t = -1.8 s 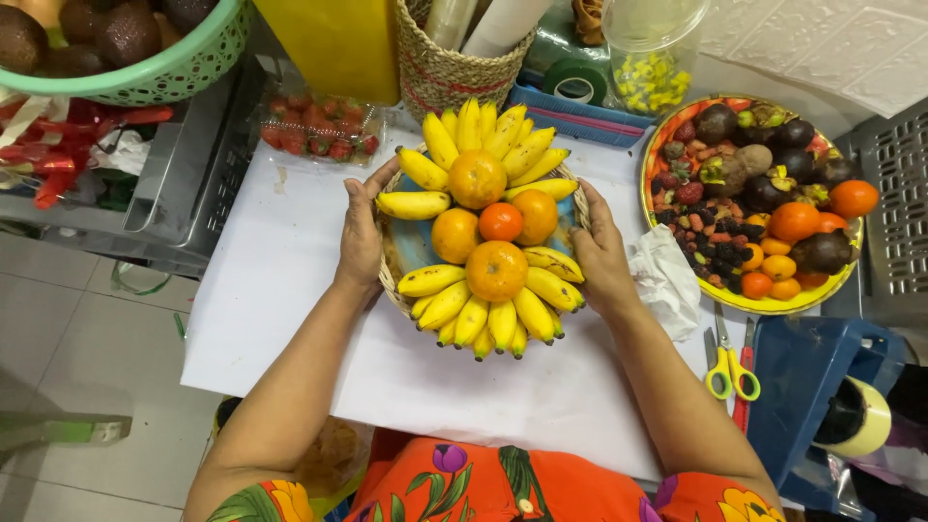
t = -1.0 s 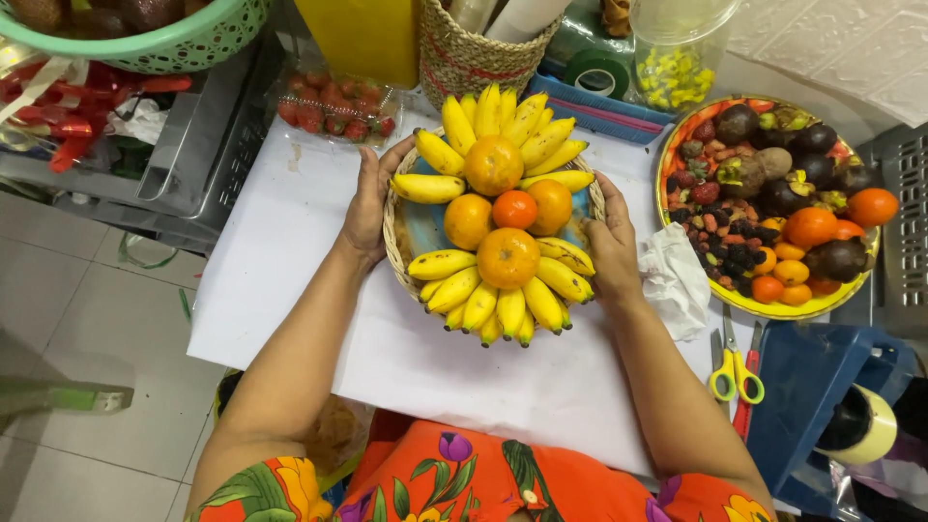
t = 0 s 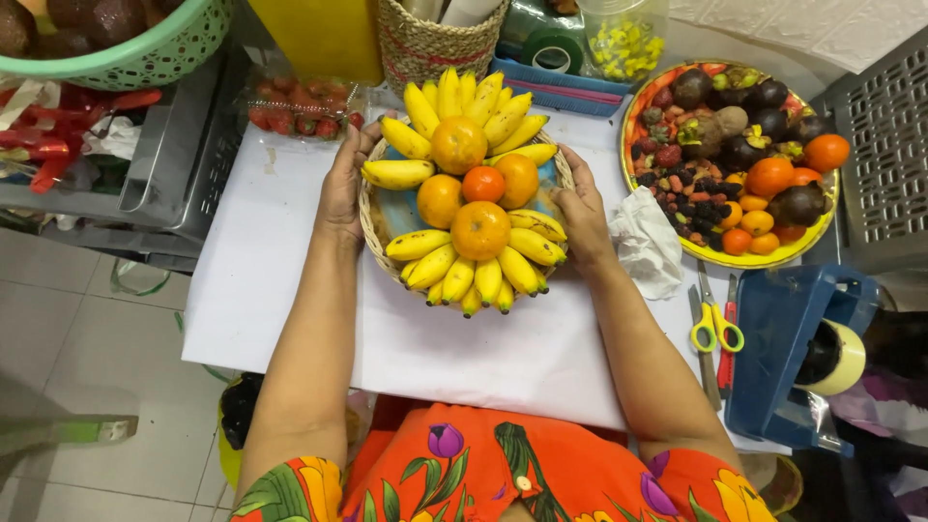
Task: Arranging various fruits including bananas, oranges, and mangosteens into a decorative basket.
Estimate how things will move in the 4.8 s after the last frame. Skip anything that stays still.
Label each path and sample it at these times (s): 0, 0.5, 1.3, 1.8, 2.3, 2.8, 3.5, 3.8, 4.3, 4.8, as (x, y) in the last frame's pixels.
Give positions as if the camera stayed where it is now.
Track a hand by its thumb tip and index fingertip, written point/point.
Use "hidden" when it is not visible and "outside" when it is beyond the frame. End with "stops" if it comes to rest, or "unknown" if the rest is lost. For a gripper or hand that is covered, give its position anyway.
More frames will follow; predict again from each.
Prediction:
crumpled white tissue: (647, 242) (647, 242) (647, 242) (647, 242) (647, 242) (647, 242) (637, 231) (626, 239) (909, 60) (782, 71)
left hand: (354, 124)/(392, 110) (393, 124)/(410, 99) (390, 118)/(409, 96) (385, 117)/(406, 100) (387, 123)/(406, 103) (385, 121)/(405, 103) (389, 116)/(408, 95) (388, 118)/(407, 96) (387, 118)/(406, 101) (388, 122)/(405, 106)
right hand: (556, 195)/(562, 147) (561, 193)/(565, 148) (588, 168)/(584, 133) (810, 96)/(824, 70) (754, 102)/(803, 113) (753, 112)/(792, 101) (641, 232)/(641, 215) (632, 258)/(625, 234) (910, 77)/(924, 57) (772, 91)/(780, 69)

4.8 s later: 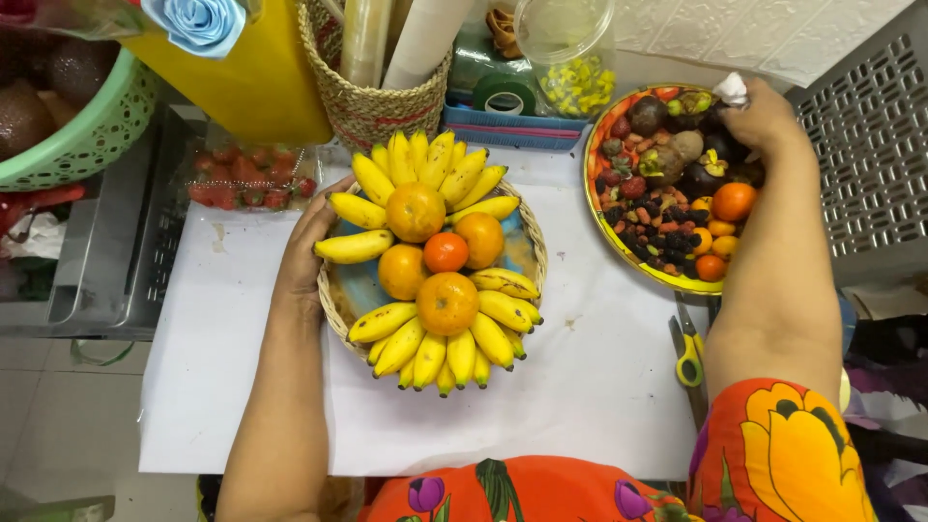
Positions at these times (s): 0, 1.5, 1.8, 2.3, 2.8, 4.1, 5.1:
crumpled white tissue: (732, 91) (575, 165) (572, 176) (586, 164) (589, 169) (559, 198) (577, 280)
mangosteen with yellow-brown cap: (721, 116) (546, 204) (533, 206) (555, 222) (569, 240) (500, 182) (548, 232)
left hand: (335, 200)/(353, 176) (559, 246)/(530, 200) (559, 251)/(520, 187) (554, 264)/(549, 184) (537, 281)/(568, 205) (511, 223)/(493, 158) (560, 280)/(549, 211)
right hand: (726, 114)/(731, 91) (555, 237)/(557, 164) (587, 237)/(574, 180) (604, 221)/(600, 177) (615, 211)/(599, 173) (564, 232)/(561, 196) (550, 293)/(539, 200)

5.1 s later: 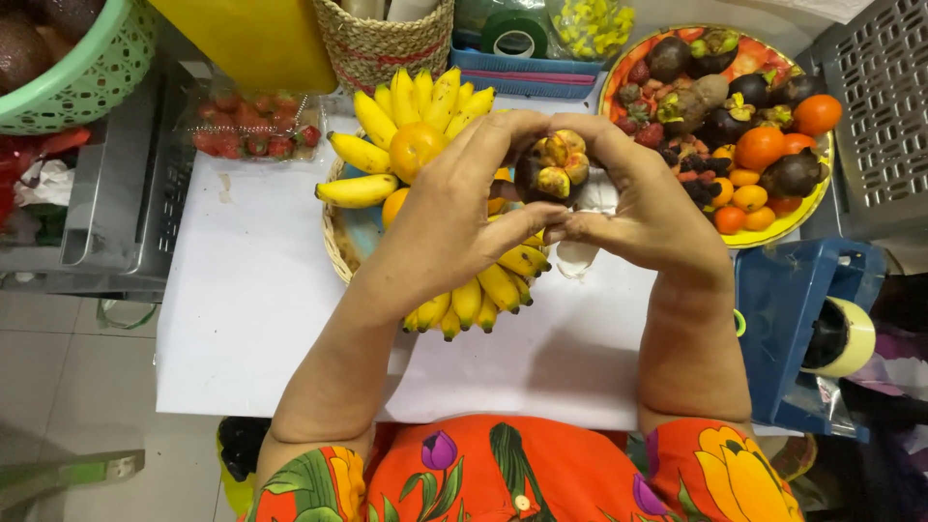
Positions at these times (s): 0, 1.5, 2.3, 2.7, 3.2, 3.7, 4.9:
crumpled white tissue: (584, 225) (584, 205) (551, 212) (549, 228) (552, 223) (555, 229) (558, 217)
mangosteen with yellow-brown cap: (552, 165) (545, 164) (537, 157) (528, 172) (527, 176) stops
left hand: (563, 208)/(552, 131) (493, 197)/(496, 141) (477, 208)/(498, 172) (497, 201)/(500, 184) (502, 212)/(502, 189) stops
right hand: (552, 224)/(543, 126) (558, 200)/(541, 144) (528, 181)/(548, 145) (525, 210)/(524, 150) (534, 203)/(545, 163) (536, 211)/(538, 169) (542, 211)/(528, 165)

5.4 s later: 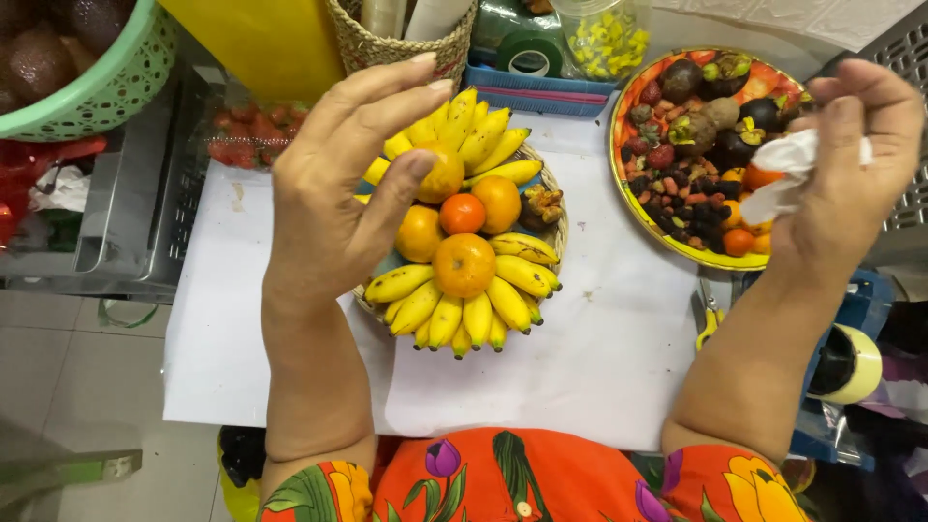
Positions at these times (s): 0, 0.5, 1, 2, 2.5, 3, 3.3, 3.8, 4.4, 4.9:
crumpled white tissue: (790, 167) (920, 188) (795, 86) (813, 75) (616, 190) (592, 175) (590, 189) (602, 184) (595, 172) (585, 177)
mangosteen with green cap: (760, 115) (760, 115) (760, 115) (784, 84) (556, 179) (540, 170) (541, 186) (518, 166) (550, 189) (542, 187)
left hand: (422, 146)/(440, 90) (375, 167)/(373, 89) (381, 196)/(376, 108) (442, 181)/(452, 121) (564, 218)/(561, 127) (560, 204)/(547, 134) (548, 217)/(547, 151) (533, 206)/(513, 129) (540, 215)/(554, 145) (548, 228)/(559, 144)
right hand: (836, 93)/(844, 72) outside (823, 67)/(853, 55) (790, 74)/(835, 45) (572, 205)/(606, 134) (587, 197)/(589, 118) (601, 186)/(573, 131) (649, 165)/(622, 133) (590, 171)/(560, 117) (594, 173)/(567, 110)

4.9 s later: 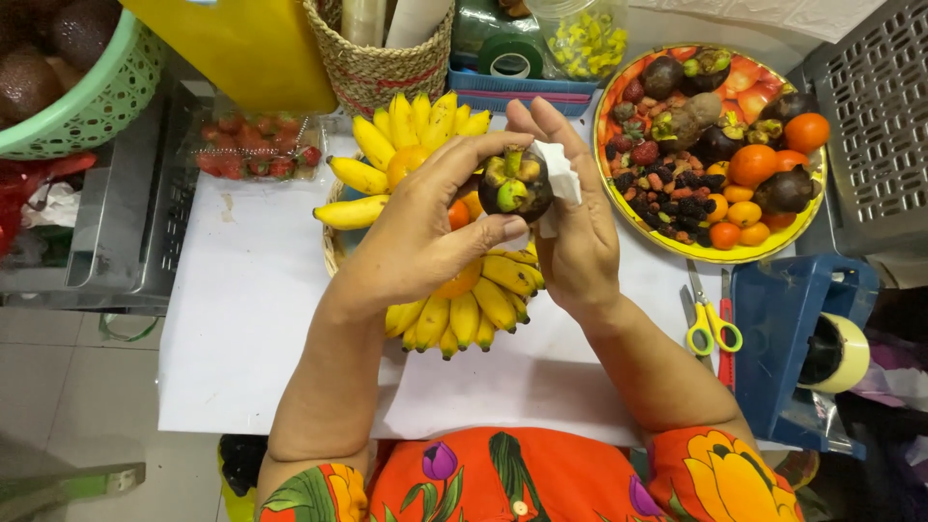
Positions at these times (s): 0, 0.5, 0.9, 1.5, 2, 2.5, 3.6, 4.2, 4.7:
crumpled white tissue: (558, 174) (605, 170) (583, 182) (570, 203) (555, 204) (560, 192) (569, 203) (576, 206) (554, 222)
mangosteen with green cap: (515, 184) (480, 153) (440, 144) (483, 172) (511, 182) (452, 175) (351, 256) stops
left hand: (523, 224)/(531, 142) (460, 162)/(465, 104) (417, 124)/(453, 87) (493, 202)/(497, 157) (520, 235)/(500, 146) (472, 210)/(456, 152) (368, 274)/(329, 245) stops
right hand: (565, 169)/(540, 109) (617, 137)/(603, 108) (549, 178)/(545, 148) (519, 219)/(534, 132) (498, 226)/(506, 143) (516, 207)/(530, 123) (543, 200)/(537, 164) (553, 207)/(543, 175) (535, 234)/(521, 183)

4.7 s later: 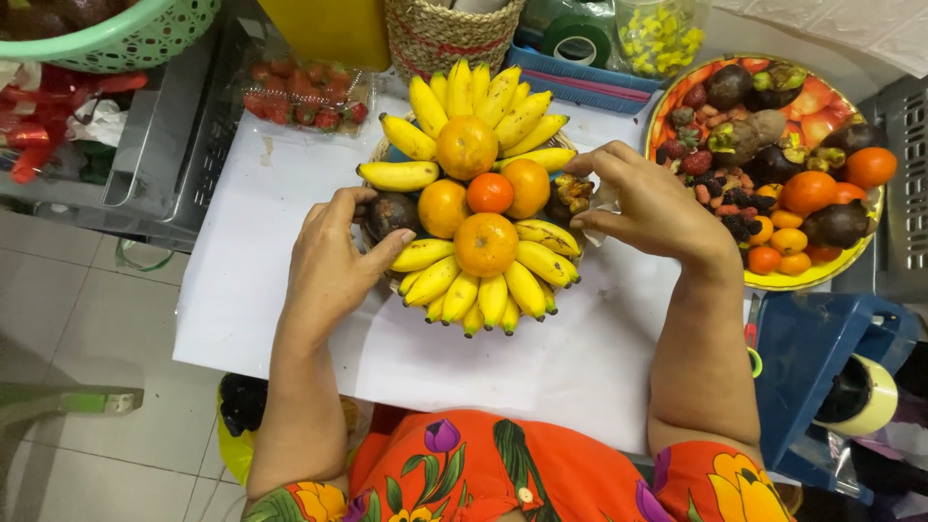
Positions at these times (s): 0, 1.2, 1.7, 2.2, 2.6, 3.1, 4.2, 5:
mangosteen with green cap: (390, 218) (356, 217) (369, 219) (382, 221) (389, 220) stops
left hand: (407, 237)/(369, 199) (341, 232)/(342, 173) (397, 244)/(353, 191) (388, 242)/(360, 207) (404, 234)/(364, 209) (400, 240)/(375, 201) (394, 231)/(379, 203) (382, 249)/(391, 200)

